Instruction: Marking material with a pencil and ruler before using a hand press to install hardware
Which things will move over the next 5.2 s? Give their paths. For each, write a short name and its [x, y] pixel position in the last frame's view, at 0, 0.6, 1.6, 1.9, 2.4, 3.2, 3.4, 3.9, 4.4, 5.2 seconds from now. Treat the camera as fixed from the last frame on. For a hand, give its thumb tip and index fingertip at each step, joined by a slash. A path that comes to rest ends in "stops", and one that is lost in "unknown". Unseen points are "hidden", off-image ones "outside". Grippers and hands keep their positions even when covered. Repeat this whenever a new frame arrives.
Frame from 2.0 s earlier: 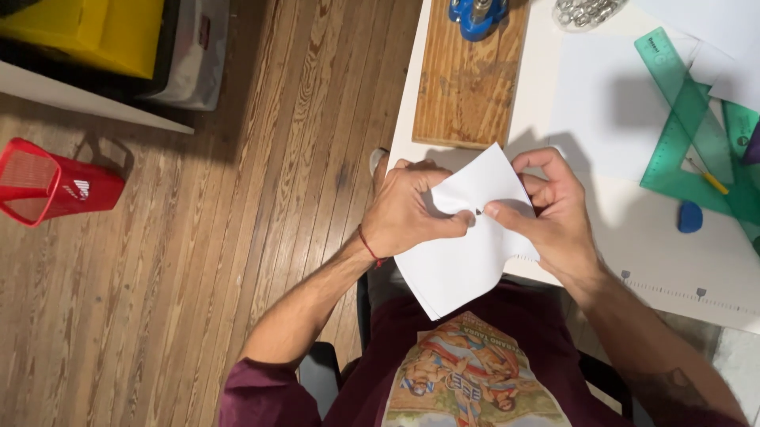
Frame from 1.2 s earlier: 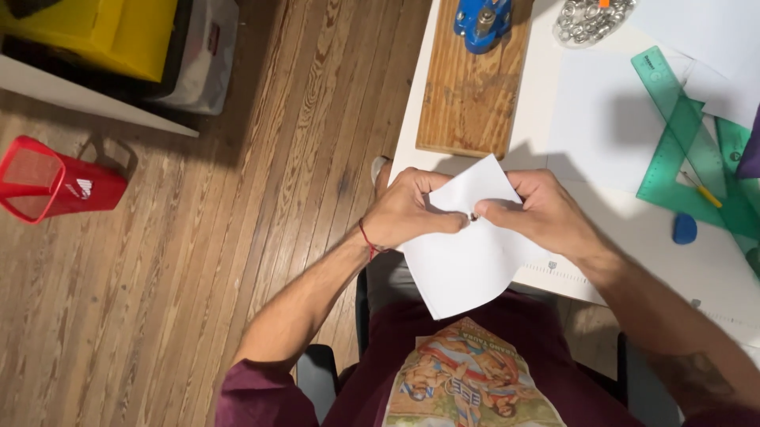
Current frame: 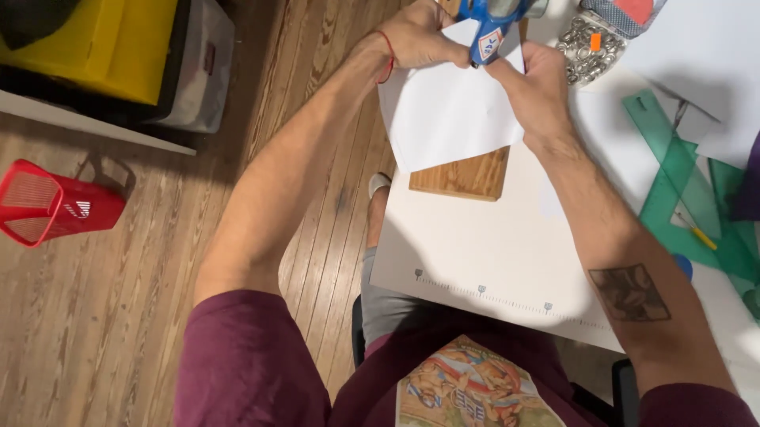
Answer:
white folded sheet: [451, 109] [467, 113] [482, 106] [480, 106] [483, 107] [481, 106] [483, 105] [473, 113] stops
right hand: [479, 57]/[500, 69] [475, 48]/[524, 13] [558, 66]/[560, 71] [550, 71]/[562, 70] [580, 55]/[579, 56] [576, 61]/[575, 55] [574, 48]/[576, 49] [483, 61]/[492, 59] [476, 66]/[523, 41] [475, 64]/[509, 49]

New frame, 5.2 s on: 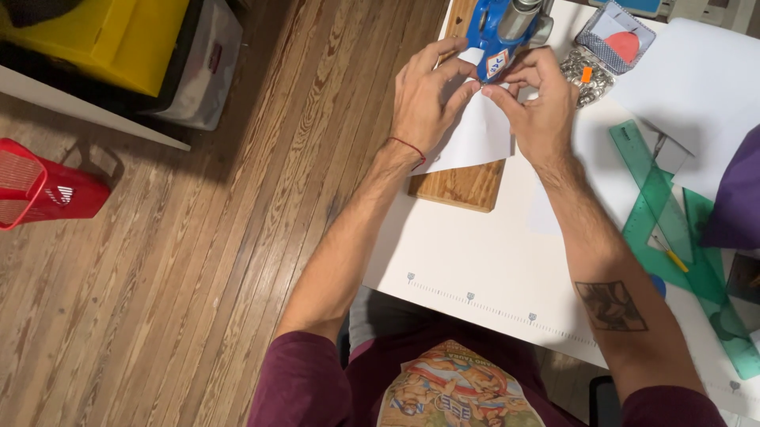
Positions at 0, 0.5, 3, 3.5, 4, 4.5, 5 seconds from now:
hand press lever with blue grip: hidden hidden outside outside [575, 72] [636, 9] hidden
left hand: [478, 83]/[477, 76] [480, 83]/[479, 73] [485, 98]/[469, 87] [478, 96]/[471, 50] outside outside [480, 62]/[484, 62]
right hand: [482, 86]/[514, 76] [485, 88]/[492, 84] outside outside [605, 176]/[597, 196] [696, 32]/[688, 54] unknown

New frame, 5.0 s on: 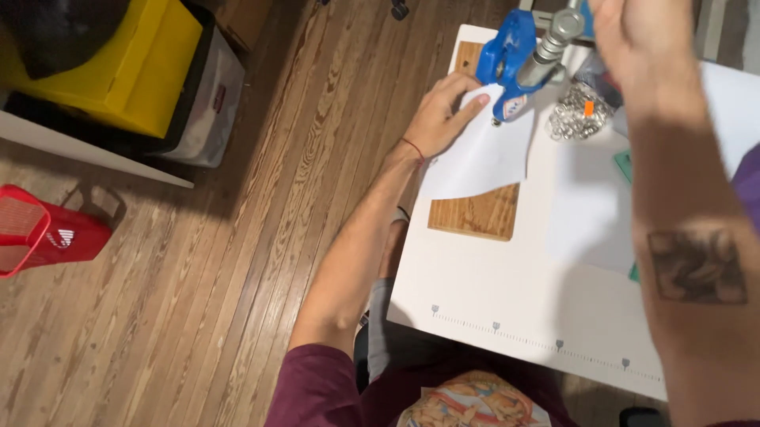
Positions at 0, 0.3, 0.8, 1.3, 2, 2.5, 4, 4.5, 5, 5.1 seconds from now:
white folded sheet: [481, 152] [472, 184] [520, 225] [504, 244] [481, 250] [476, 264] stops
small metal eyelet: [496, 121] [488, 159] [514, 208] [488, 269] hidden hidden [470, 303] stops
left hand: [485, 100]/[487, 99] [476, 134]/[470, 136] [501, 220]/[498, 204] [479, 282]/[478, 266] [458, 303]/[460, 293] [479, 336]/[472, 311] [493, 377]/[488, 367] [499, 376]/[493, 364] [511, 368]/[507, 358] [514, 358]/[509, 350]

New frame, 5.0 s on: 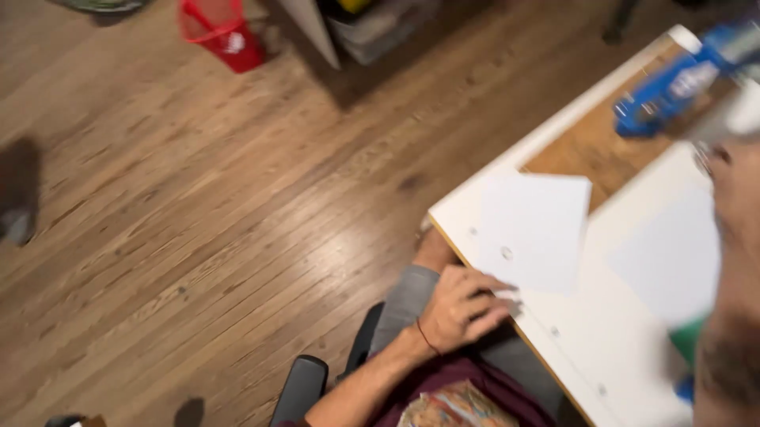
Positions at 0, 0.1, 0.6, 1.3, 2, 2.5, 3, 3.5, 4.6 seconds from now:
white folded sheet: [532, 230] [532, 230] [532, 230] [535, 225] [536, 246] [559, 282] [560, 269] [553, 222] [592, 151]
small metal eyelet: hidden hidden hidden hidden hidden [554, 290] [573, 275] [578, 208] hidden
left hand: [509, 310]/[511, 303] [516, 308]/[517, 299] [527, 294]/[528, 284] [522, 322]/[539, 283] [523, 299]/[521, 296] [554, 276]/[554, 258] [565, 275]/[584, 238] [576, 204]/[585, 176] [648, 116]/[659, 86]
right hand: [703, 149]/[712, 170] [699, 157]/[711, 149] [714, 162]/[714, 157] [733, 199]/[711, 190] [539, 301]/[543, 292] [559, 291]/[586, 256] [582, 277]/[621, 240] [589, 210]/[640, 195] [662, 114]/[726, 107]

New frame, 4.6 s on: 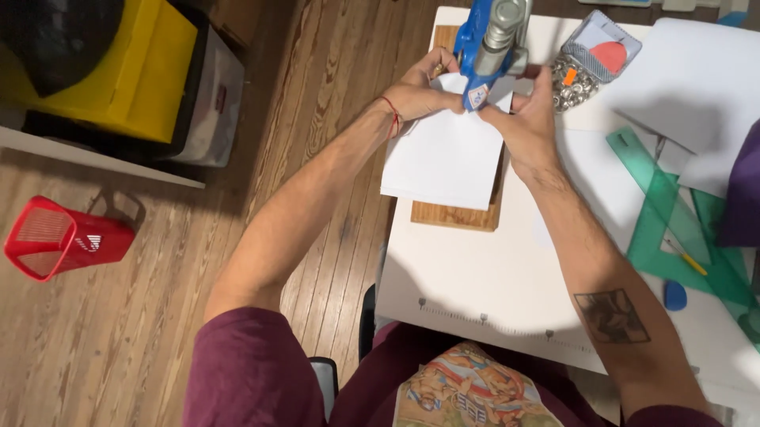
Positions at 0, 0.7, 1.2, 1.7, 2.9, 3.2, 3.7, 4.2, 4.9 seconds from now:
white folded sheet: [449, 152] [461, 156] [459, 160] [462, 160] [469, 146] [468, 146] [462, 148] [454, 153] [453, 151]
left hand: [465, 104]/[453, 74] [465, 104]/[457, 112] [469, 110]/[458, 104] [471, 109]/[452, 115] [467, 108]/[451, 111] [466, 109]/[450, 114] [468, 109]/[453, 115] [473, 109]/[459, 109] [460, 113]/[456, 116]
right hand: [473, 100]/[513, 64] [474, 101]/[481, 97] [474, 109]/[483, 98] [482, 114]/[479, 109] [550, 101]/[540, 91] [536, 106]/[538, 95] [547, 99]/[549, 97] [479, 103]/[485, 101] [471, 110]/[516, 95]

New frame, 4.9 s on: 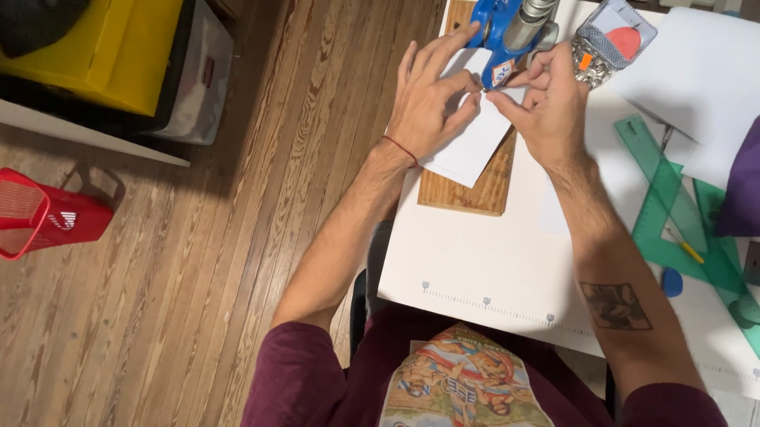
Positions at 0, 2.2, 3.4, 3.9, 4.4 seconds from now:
white folded sheet: [470, 136] [474, 129] [431, 66] [431, 66] [459, 118]
hand press lever with blue grip: hidden hidden [589, 110] [587, 78] outside
small metal eyelet: hidden hidden hidden [440, 61] [457, 78]
left hand: [476, 97]/[471, 100] [490, 99]/[474, 96] outside outside [486, 77]/[498, 34]

